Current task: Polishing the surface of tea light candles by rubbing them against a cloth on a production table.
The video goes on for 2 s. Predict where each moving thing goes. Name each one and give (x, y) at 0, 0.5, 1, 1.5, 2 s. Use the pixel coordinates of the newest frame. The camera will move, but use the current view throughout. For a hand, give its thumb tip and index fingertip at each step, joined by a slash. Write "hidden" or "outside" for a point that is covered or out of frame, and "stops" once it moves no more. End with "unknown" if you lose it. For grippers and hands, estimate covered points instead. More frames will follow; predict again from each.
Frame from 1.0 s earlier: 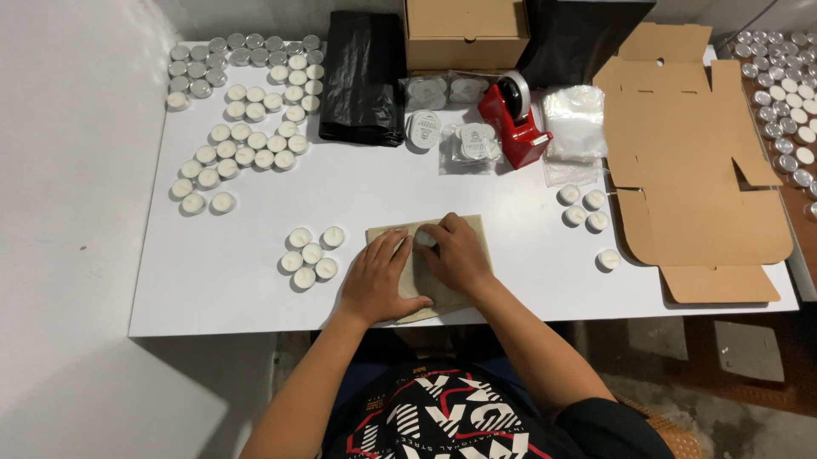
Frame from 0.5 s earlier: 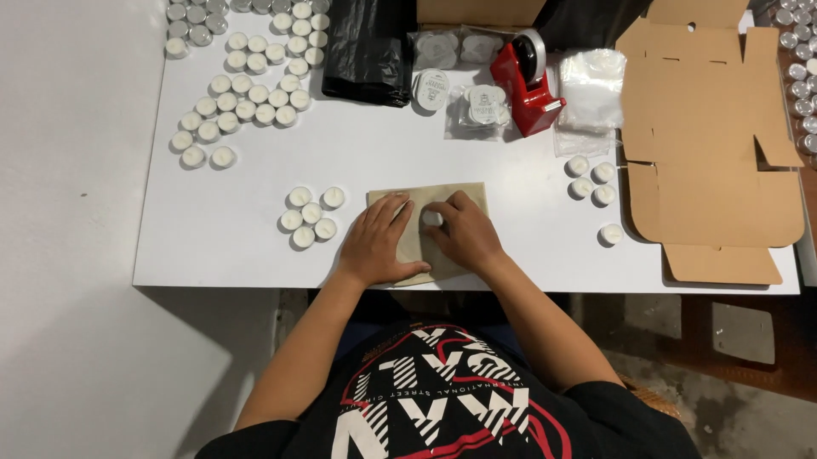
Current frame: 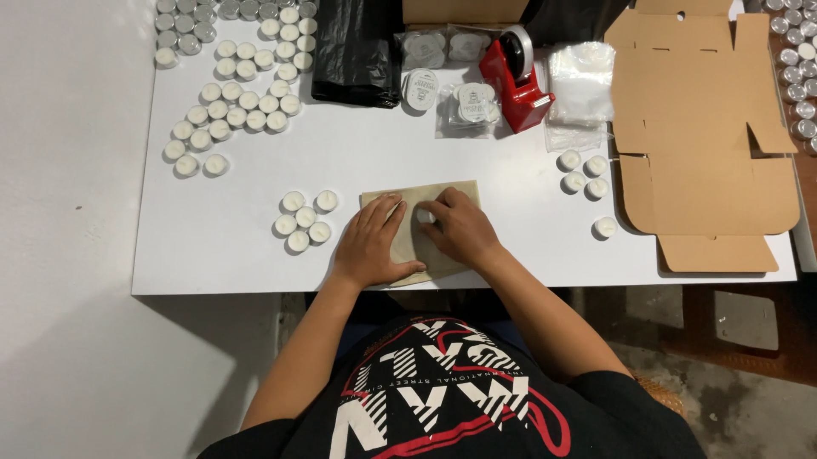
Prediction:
tea light candle: (425, 215) (424, 210) (419, 239) (425, 210) (419, 217)
right hand: (424, 226)/(424, 207) (419, 219)/(419, 201) (418, 250)/(413, 230) (422, 222)/(420, 201) (418, 229)/(414, 207)

